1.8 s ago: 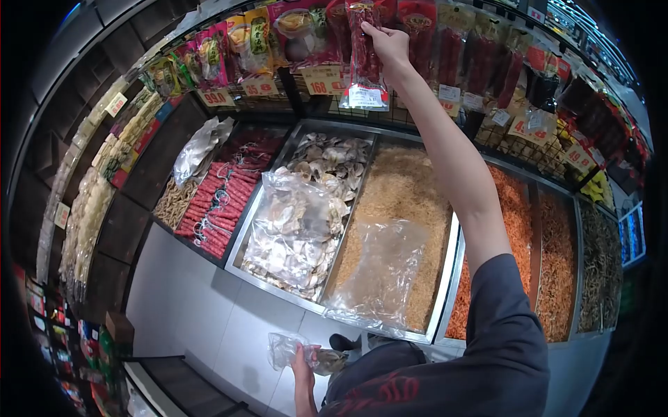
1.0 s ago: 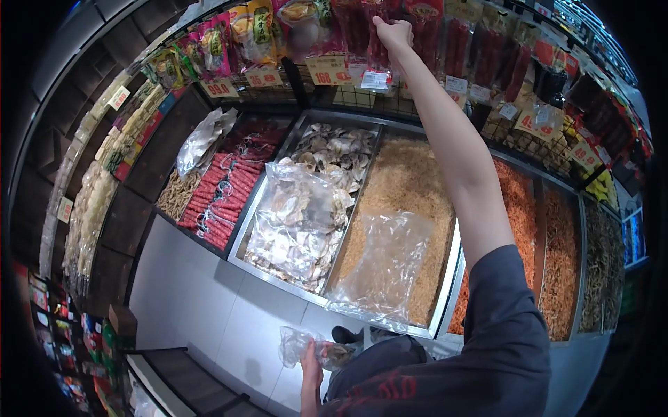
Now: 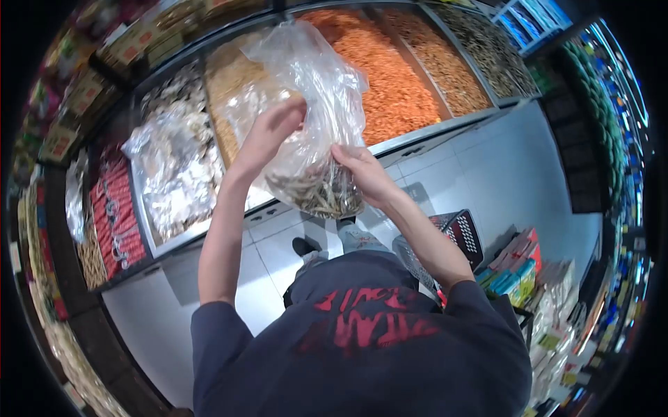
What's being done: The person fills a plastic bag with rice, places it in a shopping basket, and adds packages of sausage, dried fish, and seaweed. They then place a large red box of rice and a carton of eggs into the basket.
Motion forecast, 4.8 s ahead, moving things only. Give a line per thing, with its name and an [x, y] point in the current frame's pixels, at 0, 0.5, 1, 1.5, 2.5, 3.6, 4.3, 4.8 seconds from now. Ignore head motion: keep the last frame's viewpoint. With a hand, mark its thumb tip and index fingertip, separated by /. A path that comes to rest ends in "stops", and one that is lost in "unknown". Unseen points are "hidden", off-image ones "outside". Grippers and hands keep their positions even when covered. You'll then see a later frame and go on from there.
clear plastic bag for dried fish: [313, 125] [497, 139] [554, 150] [567, 91] [557, 57] [552, 47] [553, 42] [549, 39]
left hand: [302, 115]/[305, 105] [455, 212]/[456, 190] [515, 191]/[514, 178] [548, 122]/[546, 119] [545, 67]/[540, 65] [535, 40]/[534, 45] [537, 28]/[538, 32] [537, 16]/[537, 20]
right hand: [334, 146]/[318, 158] [464, 189]/[456, 184] [524, 174]/[515, 177] [552, 134]/[548, 131] [546, 74]/[541, 73] [543, 49]/[541, 49] [548, 40]/[545, 40] [553, 34]/[548, 31]

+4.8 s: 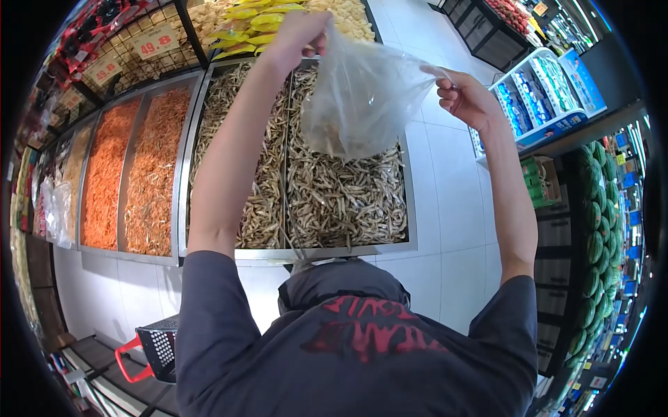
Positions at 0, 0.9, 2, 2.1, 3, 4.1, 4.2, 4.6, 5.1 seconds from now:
clear plastic bag for dried fish: [360, 99] [353, 169] [358, 164] stops
black shopping basket with red handle: [160, 347] [160, 347] [160, 347] [160, 347] [135, 370] [146, 380] [146, 381] [150, 382] [191, 394]
left hand: [331, 18]/[326, 32] [322, 204]/[315, 199] [317, 380]/[321, 379] [288, 376]/[292, 374] [107, 351]/[119, 362] [120, 355]/[126, 356] [120, 354]/[128, 356] [124, 356]/[127, 356] [158, 380]/[160, 378]
right hand: [440, 75]/[424, 68] [396, 213]/[394, 209] [240, 348]/[241, 346] [225, 350]/[226, 348] [104, 296]/[107, 300] [97, 355]/[101, 359] [101, 364]/[107, 373] [126, 365]/[130, 368] [160, 388]/[162, 391]

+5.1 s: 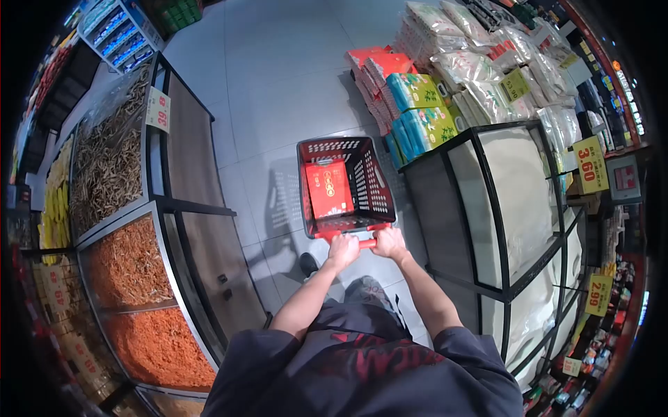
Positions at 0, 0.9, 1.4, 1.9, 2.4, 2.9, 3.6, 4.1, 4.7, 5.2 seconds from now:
black shopping basket with red handle: [344, 186] [324, 55] [308, 19] outside outside outside outside outside outside outside
large red rice package: [329, 188] [329, 188] [329, 188] [329, 188] [329, 188] [329, 188] [356, 18] [354, 19] [351, 21] [346, 7]
left hand: [354, 246]/[352, 245] [326, 72]/[325, 72] [306, 20]/[305, 21] outside outside outside outside unknown
right hand: [372, 243]/[378, 242] [342, 68]/[346, 68] [318, 19]/[322, 19] outside outside outside [361, 19]/[365, 19] unknown

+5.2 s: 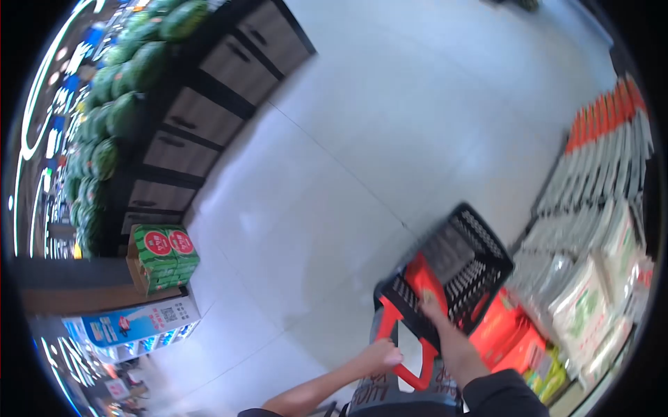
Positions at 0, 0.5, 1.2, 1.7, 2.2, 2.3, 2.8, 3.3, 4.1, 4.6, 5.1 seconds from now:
black shopping basket with red handle: [447, 273] [444, 288] [455, 293] [450, 277] stops
large red rice package: [426, 285] [475, 295] outside [465, 404] [453, 391] [454, 388] [480, 361] [473, 367] [492, 328] [481, 339] [495, 332]
left hand: [389, 362]/[387, 360] [385, 368]/[390, 364] [399, 385]/[424, 372] [444, 388]/[440, 388] [475, 352]/[463, 344] [473, 351]/[463, 343] [478, 336]/[476, 340] [480, 335]/[477, 339] [483, 319]/[481, 318] [476, 327]/[472, 325] [486, 378]/[489, 367]
right hand: [422, 297]/[425, 291] [481, 330]/[484, 338] unknown

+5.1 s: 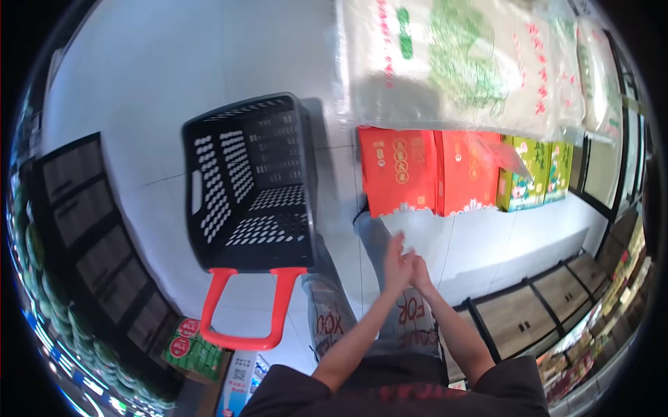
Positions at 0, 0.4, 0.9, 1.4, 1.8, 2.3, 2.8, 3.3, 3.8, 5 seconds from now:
black shopping basket with red handle: [250, 186] [250, 186] [249, 178] [218, 99] [202, 43] outside outside hidden hidden hidden
left hand: [407, 252]/[399, 235] [276, 391]/[273, 387] [218, 340]/[216, 331] [160, 258]/[162, 247] [106, 146]/[109, 142] [98, 20]/[102, 21] unknown
right hand: [400, 266]/[399, 264] [301, 350]/[301, 336] [235, 348]/[242, 340] [170, 268]/[176, 254] [104, 140]/[116, 127] [109, 4]/outside unknown

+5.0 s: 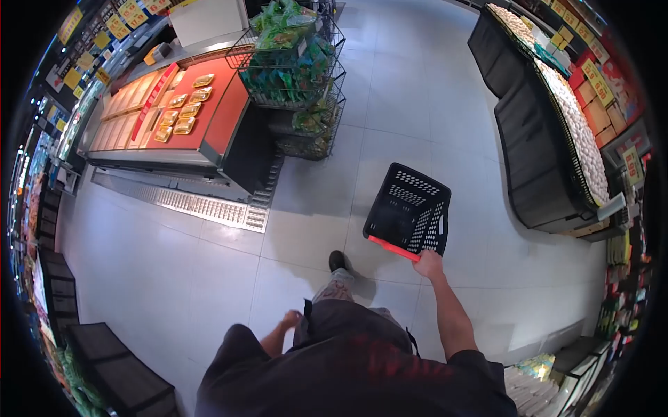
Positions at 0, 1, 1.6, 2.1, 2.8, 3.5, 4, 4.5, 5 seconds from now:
black shopping basket with red handle: [409, 212] [432, 81] [420, 55] [415, 37] [410, 38] [405, 42] [404, 42] [404, 38] [415, 33]
green food pouch: [271, 42] [271, 42] [271, 42] [271, 42] [271, 42] [273, 43] [278, 31] [276, 32] [363, 6]
left hand: [302, 314]/[301, 314] [366, 188]/[364, 191] [382, 75]/[382, 77] [385, 102]/[385, 105] [407, 80]/[406, 83] [287, 33]/[275, 48] [295, 25]/[287, 35] [290, 24]/[274, 29] outside/[365, 5]
right hand: [414, 259]/[420, 260] [448, 108]/[451, 109] [440, 74]/[442, 76] [436, 54]/[438, 55] [438, 48]/[438, 49] [437, 49]/[436, 50] [435, 48]/[433, 49] stops

